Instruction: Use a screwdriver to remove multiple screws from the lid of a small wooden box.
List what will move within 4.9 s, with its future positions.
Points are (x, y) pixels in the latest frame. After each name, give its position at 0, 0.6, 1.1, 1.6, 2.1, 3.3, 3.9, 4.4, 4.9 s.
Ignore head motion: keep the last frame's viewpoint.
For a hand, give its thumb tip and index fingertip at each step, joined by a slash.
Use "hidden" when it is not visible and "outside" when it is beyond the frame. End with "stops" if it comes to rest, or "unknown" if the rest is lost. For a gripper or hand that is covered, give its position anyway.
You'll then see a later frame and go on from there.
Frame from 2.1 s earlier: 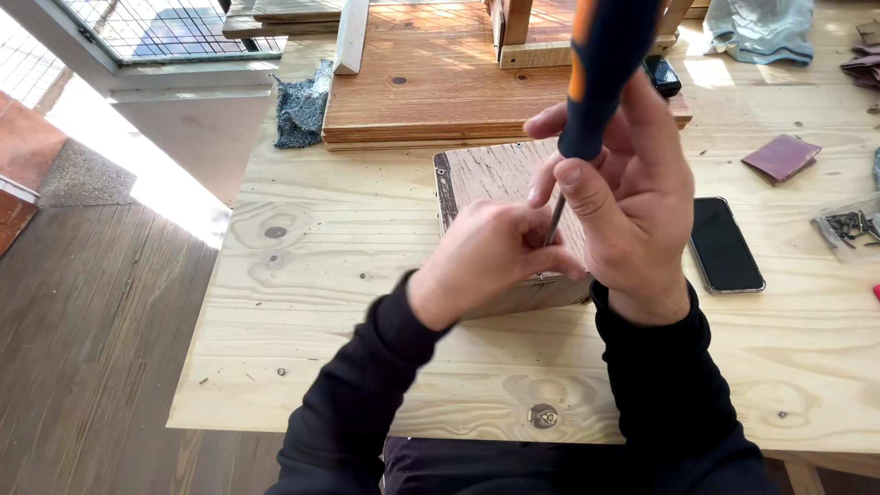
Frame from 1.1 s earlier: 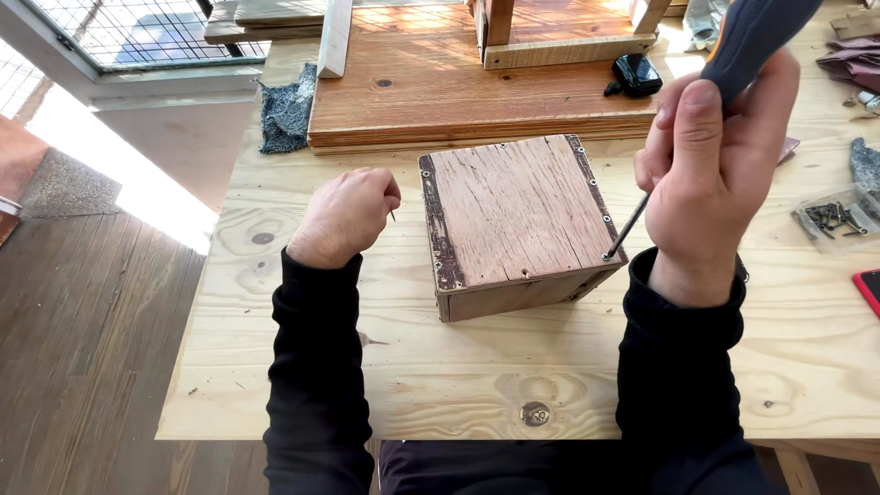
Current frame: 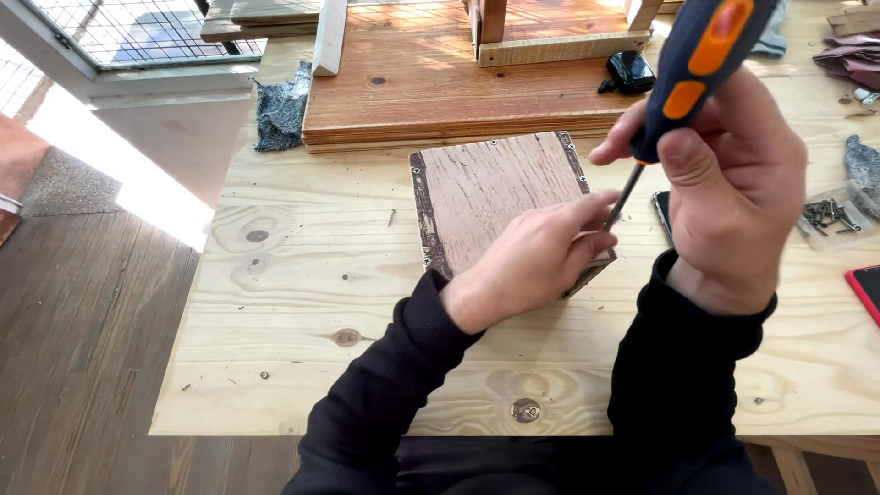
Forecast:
blue and orange screwdriver: (665, 121) (682, 111) (678, 114) (681, 121) (643, 116) (753, 145) (734, 100) (726, 99) (712, 91)
small metal screw: hidden hidden hidden hidden hidden hidden (407, 179) (374, 212) (391, 221)
left hand: (610, 236)/(619, 204) (628, 244)/(635, 221) (627, 232)/(632, 225) (627, 242)/(616, 244) (622, 237)/(615, 235) (617, 263)/(595, 252) (407, 165)/(403, 172) (370, 202)/(375, 205) (383, 181)/(384, 182)
right hand: (671, 128)/(659, 88) (647, 98)/(685, 22) (642, 109)/(701, 50) (639, 120)/(679, 58) (618, 126)/(688, 40) (711, 111)/(733, 49) (723, 47)/(714, 67) (718, 51)/(713, 62) (718, 45)/(715, 54)

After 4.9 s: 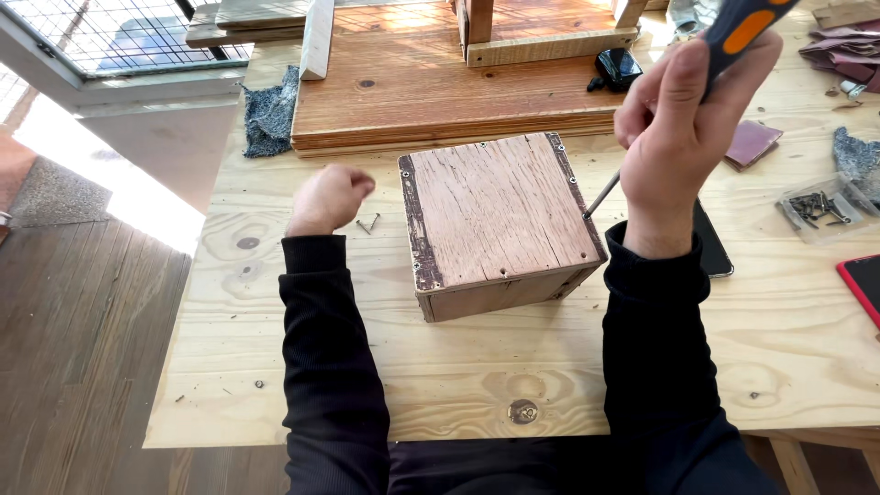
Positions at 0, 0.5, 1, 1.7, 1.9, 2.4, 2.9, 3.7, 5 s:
blue and orange screwdriver: (692, 89) (679, 73) (679, 72) (682, 94) (690, 91) (675, 67) (704, 88) (696, 91) (688, 108)
left hand: (372, 184)/(373, 185) (609, 202)/(613, 166) (622, 199)/(620, 201) (628, 209)/(612, 196) (630, 211)/(609, 197) (614, 194)/(611, 198) (627, 200)/(594, 190) (617, 203)/(615, 205) (619, 212)/(598, 205)
right hand: (695, 43)/(694, 52) (644, 61)/(672, 72) (659, 70)/(659, 34) (717, 99)/(688, 8) (736, 100)/(676, 21) (652, 56)/(680, 32) (762, 88)/(687, 8) (755, 76)/(678, 27) (738, 108)/(669, 63)

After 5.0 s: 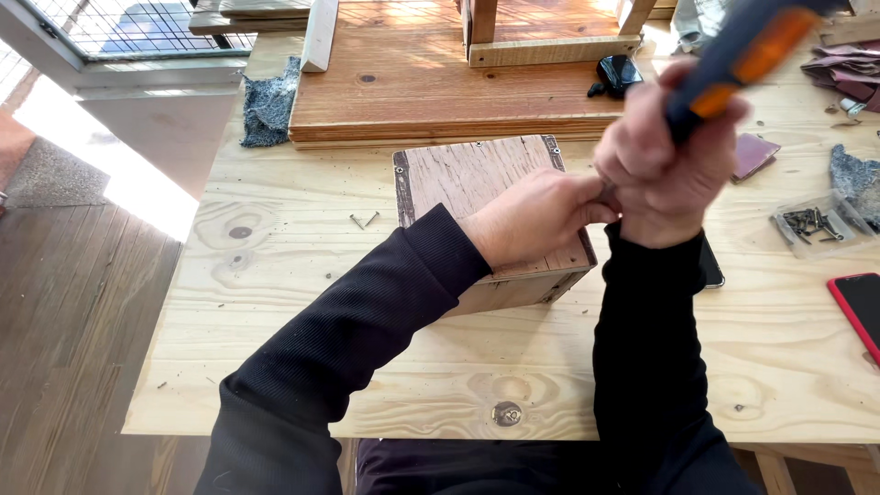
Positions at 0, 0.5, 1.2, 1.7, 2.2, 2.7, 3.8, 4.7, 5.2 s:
blue and orange screwdriver: (687, 110) (661, 55) (654, 61) (657, 97) (665, 88) (650, 89) (681, 75) (685, 79) (677, 118)
right hand: (736, 112)/(670, 64) (656, 64)/(668, 23) (654, 56)/(671, 13) (721, 71)/(697, 20) (719, 58)/(665, 66) (683, 54)/(667, 61) (677, 61)/(725, 8) (672, 51)/(711, 11) (721, 49)/(735, 18)

